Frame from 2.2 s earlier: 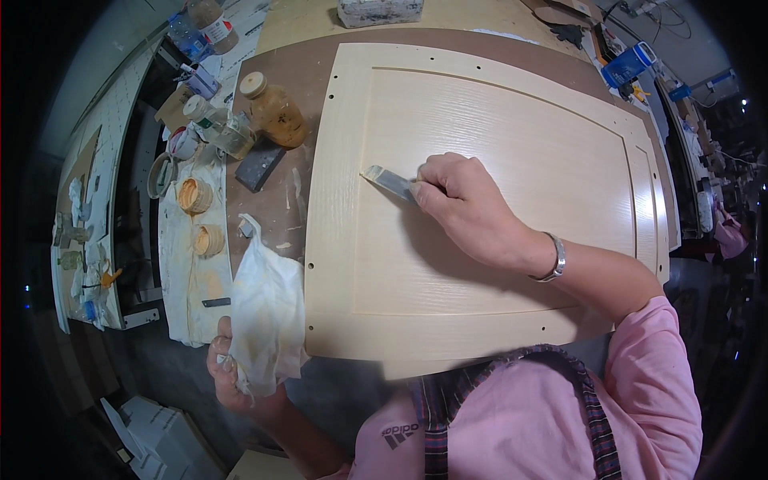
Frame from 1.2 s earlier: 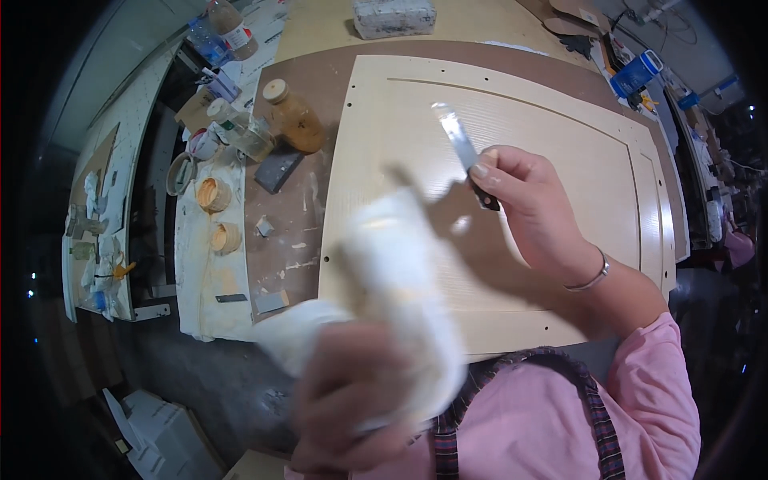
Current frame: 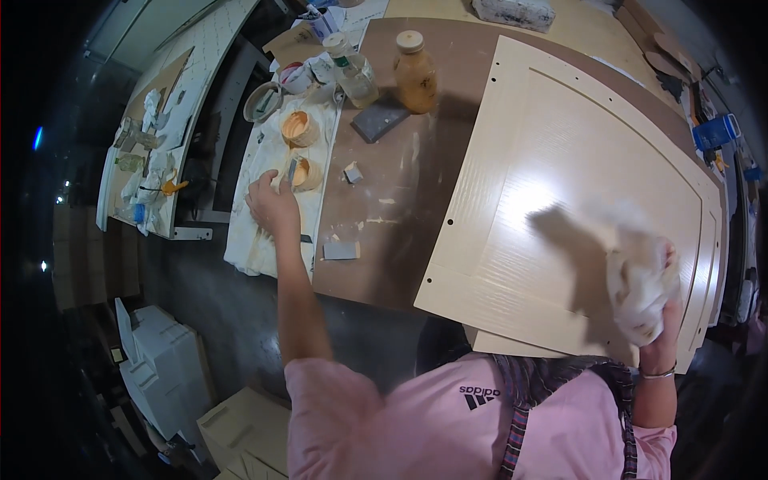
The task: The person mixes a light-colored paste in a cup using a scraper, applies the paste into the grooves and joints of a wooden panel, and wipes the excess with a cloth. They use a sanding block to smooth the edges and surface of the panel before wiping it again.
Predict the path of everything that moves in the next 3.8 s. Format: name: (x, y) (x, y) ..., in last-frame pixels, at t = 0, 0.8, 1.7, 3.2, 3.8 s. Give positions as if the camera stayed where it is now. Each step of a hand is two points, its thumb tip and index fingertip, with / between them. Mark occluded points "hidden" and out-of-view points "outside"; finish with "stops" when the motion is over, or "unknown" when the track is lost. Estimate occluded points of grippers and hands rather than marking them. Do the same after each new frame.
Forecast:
metal scraper with dark handle: (290, 175) hidden hidden (314, 176) (314, 176)
white cloth: (638, 276) (616, 296) (607, 305) (508, 176) (485, 145)
gray sanding block: (341, 248) (455, 156) (542, 140) (449, 231) (437, 234)
left hand: (282, 184)/(273, 174) (434, 170)/(440, 133) (497, 142)/(522, 124) (432, 234)/(426, 195) (416, 235)/(413, 199)
right hand: (657, 267)/(652, 255) (611, 326)/(631, 318) (602, 342)/(628, 329) (514, 221)/(513, 225) (480, 161)/(476, 163)

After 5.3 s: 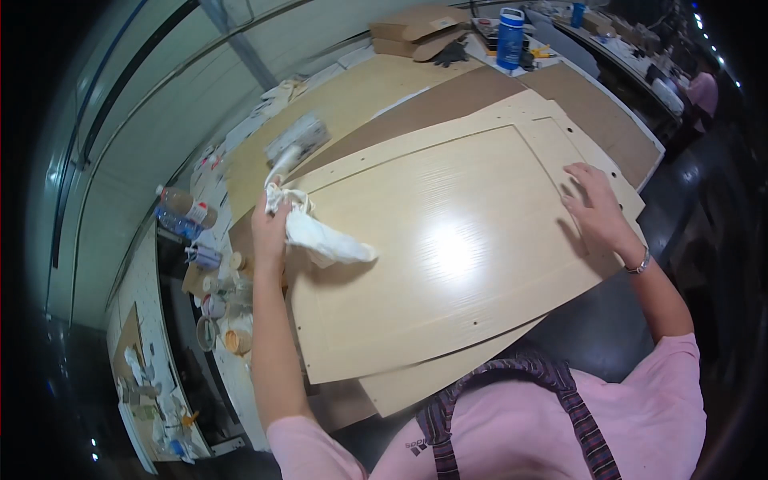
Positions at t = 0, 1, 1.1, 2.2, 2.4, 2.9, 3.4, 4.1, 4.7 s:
white cloth: (310, 228) (571, 183) (574, 182) (293, 194) (284, 206) (151, 207) (290, 62) (607, 157) (541, 290)
light wooden panel with grooves: (450, 234) (492, 223) (494, 222) (478, 219) (473, 221) (476, 163) (491, 131) (484, 116) (471, 140)
left hand: (303, 204)/(297, 187) (563, 203)/(572, 176) (563, 195)/(569, 163) (287, 205)/(282, 201) (272, 217)/(267, 214) (155, 242)/(158, 230) (261, 110)/(242, 102) (590, 167)/(610, 142) (518, 311)/(518, 294)
right hand: (564, 204)/(563, 173) (608, 246)/(612, 245) (606, 248)/(609, 246) (596, 188)/(604, 173) (596, 181)/(601, 171) (619, 90)/(611, 103) (642, 78)/(635, 87) (647, 77)/(643, 96) (648, 84)/(637, 85)

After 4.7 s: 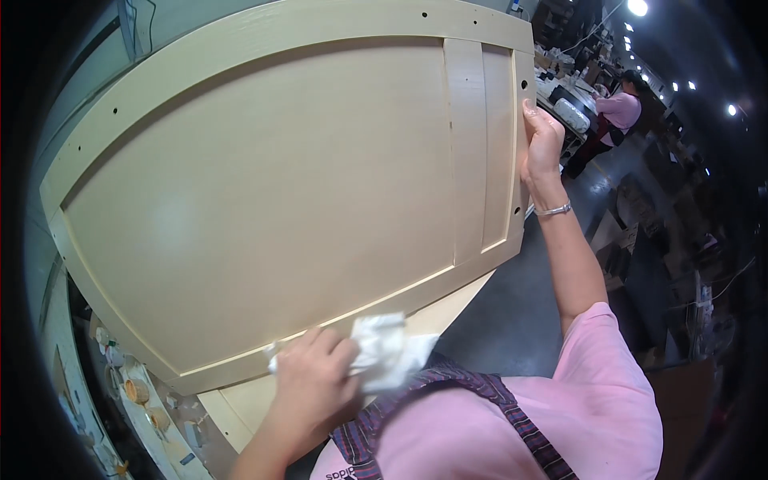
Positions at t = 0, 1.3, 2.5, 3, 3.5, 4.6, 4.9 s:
white cloth: (378, 350) (315, 399) stops
gray sanding block: hidden (195, 437) (482, 155) (502, 128) (517, 164) (464, 207) (444, 221)
light wooden panel with grooves: (306, 186) (325, 207) (346, 172) (352, 168) (356, 166) (309, 183) (319, 187)
left hand: (354, 373)/(350, 357) (199, 440)/(186, 436) (408, 177)/(449, 144) (419, 148)/(467, 118) (436, 185)/(479, 161) (422, 227)/(444, 197) (400, 237)/(428, 205)
right hand: (527, 100)/(512, 103) (545, 104)/(538, 101) (526, 115)/(514, 129) (529, 115)/(518, 135) (533, 117)/(520, 129) (545, 116)/(531, 120) (544, 113)/(532, 119)

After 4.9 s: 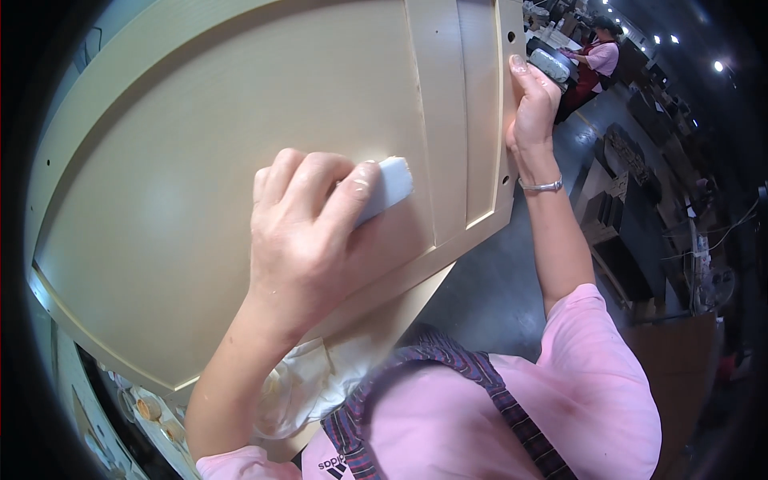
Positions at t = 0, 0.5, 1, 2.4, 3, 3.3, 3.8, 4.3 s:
white cloth: (314, 382) (314, 382) (314, 382) (314, 382) (314, 382) (318, 393) (433, 284) (49, 288)
gray sanding block: (382, 188) (438, 218) (399, 190) (112, 276) (192, 424) (181, 430) (181, 430) hidden
light wooden panel with grooves: (276, 168) (290, 179) (315, 195) (318, 238) (301, 239) (302, 245) (302, 230) (239, 197)
left hand: (355, 210)/(375, 170) (408, 243)/(431, 215) (354, 204)/(355, 179) (113, 289)/(97, 266) (193, 424)/(175, 413) (284, 420)/(288, 395) (451, 328)/(479, 298) (68, 311)/(58, 303)
right hand: (514, 56)/(500, 64) (507, 56)/(494, 56) (439, 82)/(443, 99) (428, 130)/(434, 144) (450, 109)/(450, 117) (445, 109)/(446, 121) (453, 108)/(458, 119) (482, 59)/(483, 73)

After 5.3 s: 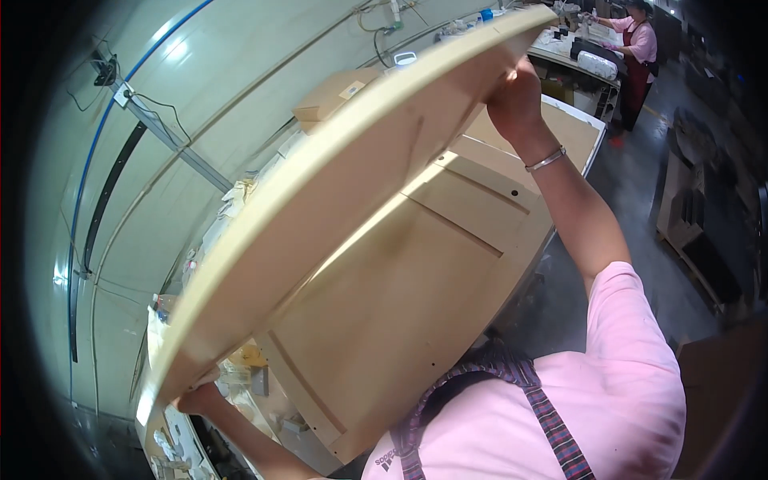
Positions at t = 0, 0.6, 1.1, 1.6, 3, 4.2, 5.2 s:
white cloth: (157, 336) (205, 379) (181, 333) (176, 314) (155, 355) (222, 311) (218, 336)
light wooden panel with grooves: (336, 210) (397, 255) (305, 181) (314, 162) (333, 170) (342, 151) (315, 186)
left hand: (165, 380)/(166, 357) (191, 399)/(192, 384) (142, 311)/(154, 302) (146, 287)/(161, 281) (119, 360)/(124, 342) (192, 281)/(208, 280) (200, 326)/(186, 322)
right hand: (508, 49)/(487, 40) (512, 102)/(504, 121) (439, 47)/(426, 57) outside/(418, 2) (483, 20)/(466, 26) outside/(447, 1) (470, 21)/(450, 22)

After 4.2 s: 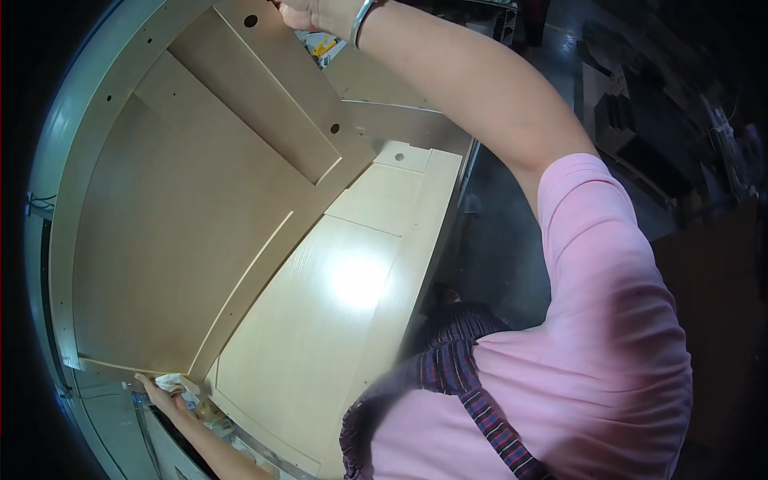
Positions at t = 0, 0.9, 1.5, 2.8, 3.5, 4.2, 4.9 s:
white cloth: (175, 385) (186, 406) (216, 433) (354, 174) (263, 148) (372, 171) (221, 360)
light wooden panel with grooves: (192, 192) (182, 241) (312, 299) (329, 285) (344, 247) (336, 246) (330, 300)
left hand: (138, 372)/(150, 361) (168, 405)/(156, 407) (234, 441)/(220, 429) (380, 218)/(391, 199) (275, 154)/(277, 138) (395, 217)/(401, 203) (241, 371)/(236, 358)
right hand: outside outside (404, 118)/(363, 116) (402, 158)/(384, 145) (423, 162)/(402, 144) (419, 160)/(402, 142) (417, 155)/(403, 139)

